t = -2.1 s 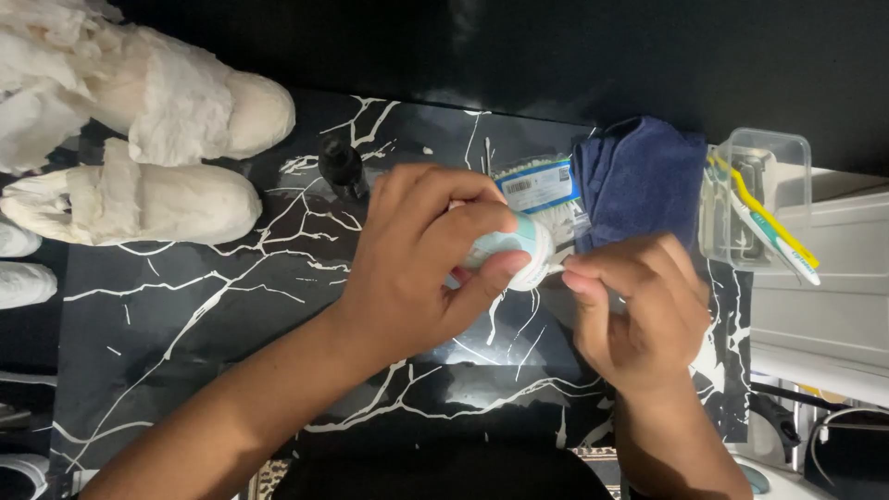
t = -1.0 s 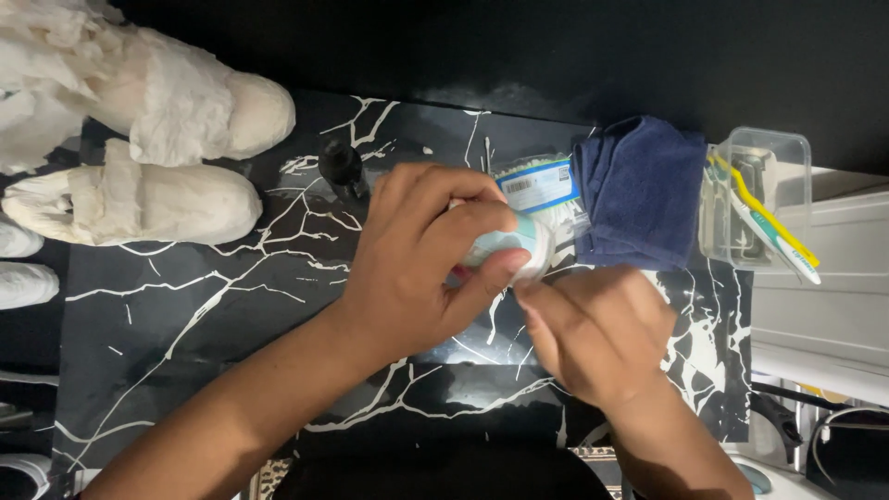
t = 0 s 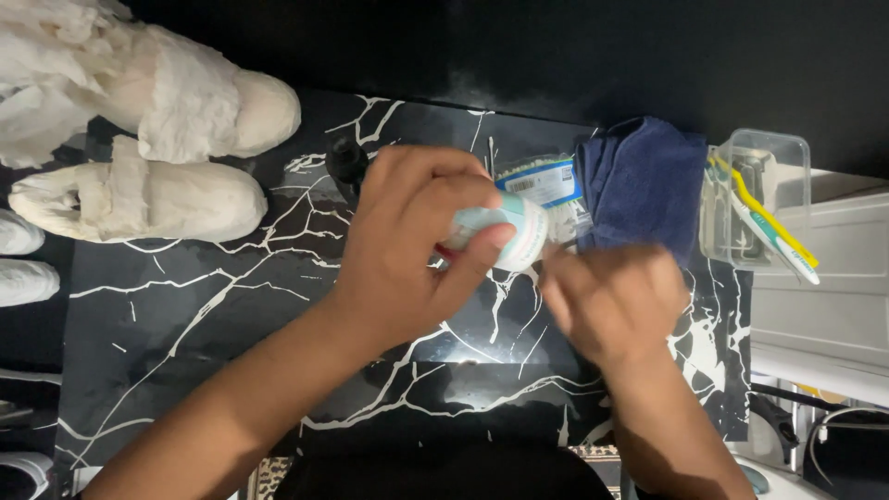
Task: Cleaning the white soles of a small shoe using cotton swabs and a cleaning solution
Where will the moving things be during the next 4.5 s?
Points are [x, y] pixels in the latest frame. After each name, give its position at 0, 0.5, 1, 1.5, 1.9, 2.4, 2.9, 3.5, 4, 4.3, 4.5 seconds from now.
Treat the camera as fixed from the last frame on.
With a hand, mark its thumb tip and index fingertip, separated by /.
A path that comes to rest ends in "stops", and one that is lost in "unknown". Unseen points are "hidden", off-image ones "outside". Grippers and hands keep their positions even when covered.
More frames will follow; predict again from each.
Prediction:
small pastel rainbow high-top shoe: [495, 229] [494, 229] [503, 232] [504, 245] [507, 261] [499, 263] [496, 266] [498, 264] [494, 255] stops
white cotton swab: [547, 251] [528, 272] [536, 277] [539, 281] [556, 253] [552, 272] [545, 274] [545, 269] [538, 287] [526, 301] [547, 278]
left hand: [505, 229]/[496, 200] [506, 231]/[494, 209] [512, 237]/[503, 216] [519, 252]/[507, 228] [520, 266]/[504, 248] [528, 274]/[503, 251] [530, 270]/[502, 254] [527, 267]/[506, 251] [518, 259]/[496, 240] [517, 250]/[490, 231] [519, 256]/[495, 237]
right hand: [549, 253]/[557, 260] [529, 281]/[539, 273] [539, 281]/[547, 273] [541, 287]/[549, 276] [571, 254]/[571, 251] [559, 269]/[561, 270] [548, 276]/[551, 268] [552, 272]/[552, 264] [544, 293]/[547, 288] [528, 306]/[532, 299] [558, 282]/[564, 274]

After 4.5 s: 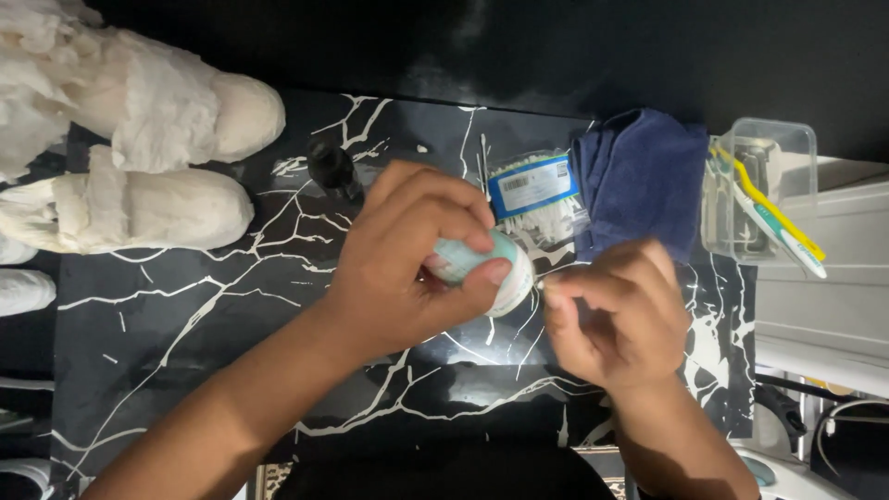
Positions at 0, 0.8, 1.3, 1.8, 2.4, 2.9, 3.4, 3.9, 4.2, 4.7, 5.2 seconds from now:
small pastel rainbow high-top shoe: [483, 264] [479, 259] [486, 275] [490, 289] [490, 291] [486, 287] [482, 283] [479, 279] [482, 278] stops
white cotton swab: [540, 283] [522, 305] [535, 264] [532, 274] [531, 282] [532, 288] [532, 294] [528, 297] [529, 297] [530, 278] [532, 278]
left hand: [508, 265]/[482, 245] [503, 259]/[479, 239] [511, 276]/[489, 260] [517, 288]/[492, 278] [520, 290]/[494, 280] [516, 286]/[491, 276] [516, 282]/[489, 269] stops
right hand: [552, 287]/[558, 279] [523, 309]/[531, 310] [545, 271]/[548, 260] [544, 286]/[538, 276] [536, 291]/[532, 288] [537, 294]/[537, 287] [538, 300]/[537, 296] [535, 305]/[535, 305] [534, 305]/[537, 305] [536, 282]/[536, 287] [543, 281]/[544, 292]

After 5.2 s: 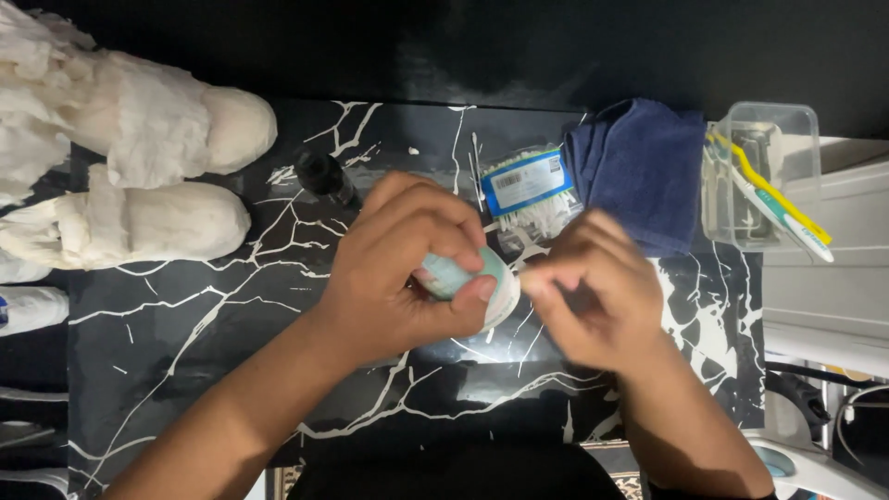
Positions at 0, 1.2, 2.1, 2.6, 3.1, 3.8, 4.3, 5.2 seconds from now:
small pastel rainbow high-top shoe: [468, 279] [443, 291] [429, 317] [464, 308] [475, 331] [370, 302] [366, 295] [366, 295]
white cotton swab: [520, 276] [516, 295] [582, 195] [568, 155] [620, 200] [581, 206] [606, 210] [459, 224]
small black spray bottle: [324, 178] [324, 178] [324, 178] [324, 178] [324, 178] [324, 178] [338, 179] [381, 250]
left hand: [497, 279]/[473, 267] [506, 283]/[479, 278] [460, 398]/[457, 328] [422, 379]/[448, 338] [435, 330]/[449, 287] [379, 259]/[369, 250] [344, 196]/[324, 144] [408, 273]/[381, 208]
right hand: [531, 278]/[533, 290] [531, 308]/[525, 292] [561, 193]/[557, 190] [566, 158]/[562, 151] [623, 205]/[612, 196] [578, 207]/[571, 218] [626, 175]/[632, 171] [469, 206]/[458, 218]

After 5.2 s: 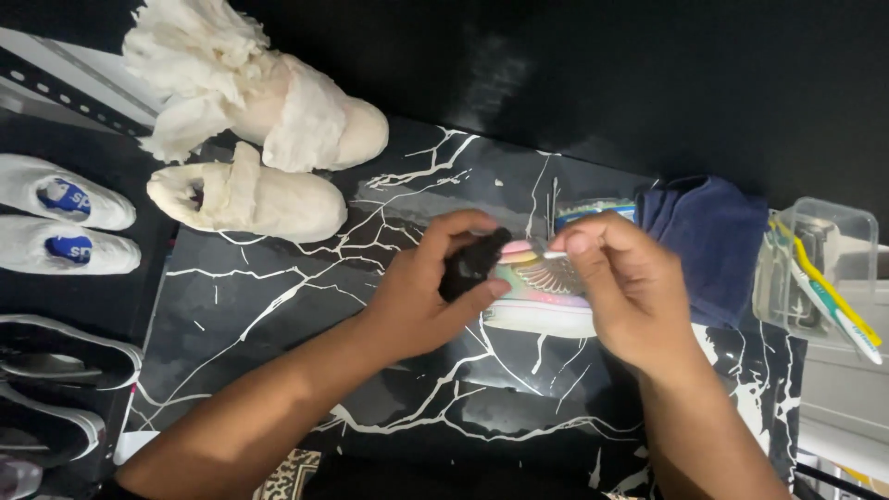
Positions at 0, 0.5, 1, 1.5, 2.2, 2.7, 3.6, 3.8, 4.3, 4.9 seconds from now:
small pastel rainbow high-top shoe: [545, 289] [545, 289] [545, 289] [545, 289] [545, 289] [545, 289] [545, 289] [545, 289] [543, 334] [511, 257]
white cotton swab: [558, 254] [538, 242] [526, 245] [524, 245] [522, 249] [518, 252] [594, 251] [631, 265] [647, 274] [579, 298]
small black spray bottle: [472, 264] [481, 256] [481, 259] [480, 263] [479, 262] [480, 263] [405, 191] stops
left hand: [501, 289]/[487, 226] [482, 267]/[513, 214] [486, 267]/[515, 227] [485, 268]/[520, 232] [485, 266]/[517, 223] [487, 270]/[517, 224] [434, 215]/[371, 147] [486, 296]/[495, 281] [514, 343]/[540, 252] [514, 282]/[504, 210]
right hand: [574, 240]/[557, 249] [546, 240]/[536, 246] [534, 247]/[528, 254] [530, 246]/[525, 260] [528, 247]/[518, 262] [528, 250]/[519, 265] [602, 250]/[596, 255] [641, 267]/[633, 275] [652, 281]/[636, 286] [598, 305]/[589, 304]

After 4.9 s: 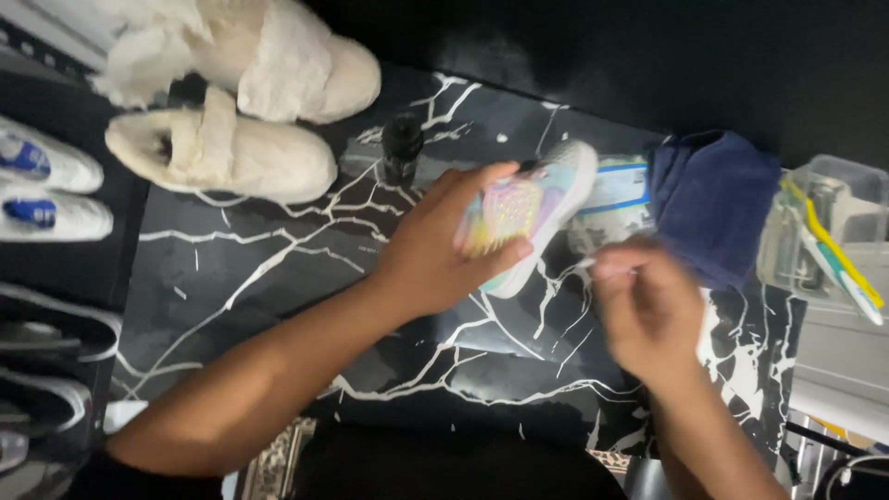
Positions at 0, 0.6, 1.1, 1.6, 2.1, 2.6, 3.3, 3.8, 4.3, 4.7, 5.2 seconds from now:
small pastel rainbow high-top shoe: [524, 217] [516, 211] [516, 217] [516, 233] [540, 238] [562, 231] [549, 218] [550, 224] stops
white cotton swab: [589, 262] [527, 298] [520, 307] [545, 317] [554, 318] [657, 276] [623, 262] [630, 241] [637, 239] [596, 253] [588, 222]
left hand: [522, 246]/[511, 168] [521, 253]/[493, 180] [518, 254]/[514, 178] [533, 302]/[488, 162] [546, 312]/[529, 206] [563, 229]/[564, 210] [539, 229]/[543, 199] [538, 231]/[544, 200] [538, 239]/[545, 202] [537, 235]/[543, 199] [531, 243]/[543, 202]
right hand: [609, 270]/[600, 268] [528, 300]/[533, 294] [528, 304]/[526, 309] [566, 309]/[572, 301] [569, 315]/[578, 303] [633, 305]/[629, 294] [602, 279]/[597, 278] [604, 254]/[609, 256] [610, 252]/[609, 249] [601, 263]/[597, 268] [589, 234]/[590, 238]

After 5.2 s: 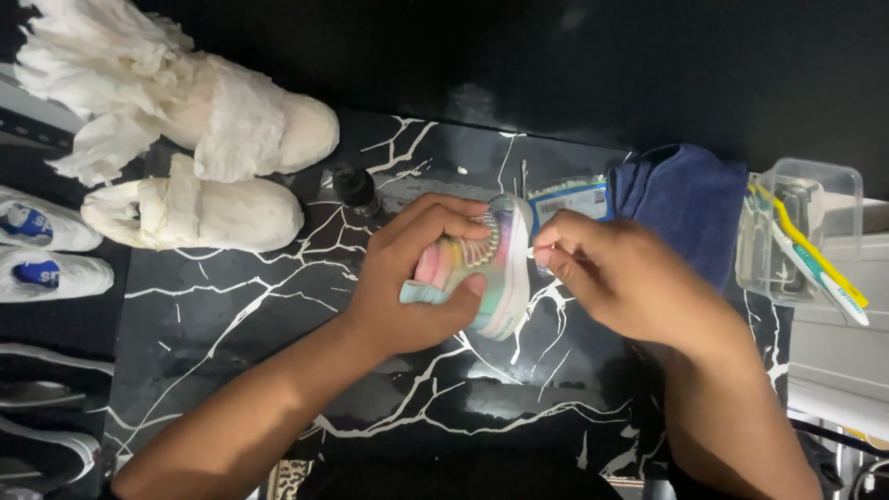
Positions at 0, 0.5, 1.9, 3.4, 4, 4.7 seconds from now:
small pastel rainbow high-top shoe: [479, 264] [494, 241] [492, 251] [465, 248] stops
white cotton swab: [539, 250] [547, 242] [528, 306] [577, 260] [595, 311] [559, 307]
small black spray bottle: [356, 190] [356, 190] [356, 190] [379, 179] [532, 328] [527, 327]
left hand: [477, 278]/[483, 239] [482, 286]/[507, 225] [488, 277]/[507, 198] [398, 200]/[379, 152] [552, 349]/[575, 284] [536, 350]/[552, 292]
right hand: [540, 262]/[543, 265] [557, 255]/[547, 253] [514, 314]/[509, 308] [563, 255]/[564, 257] [596, 308]/[600, 303] [562, 307]/[566, 305]

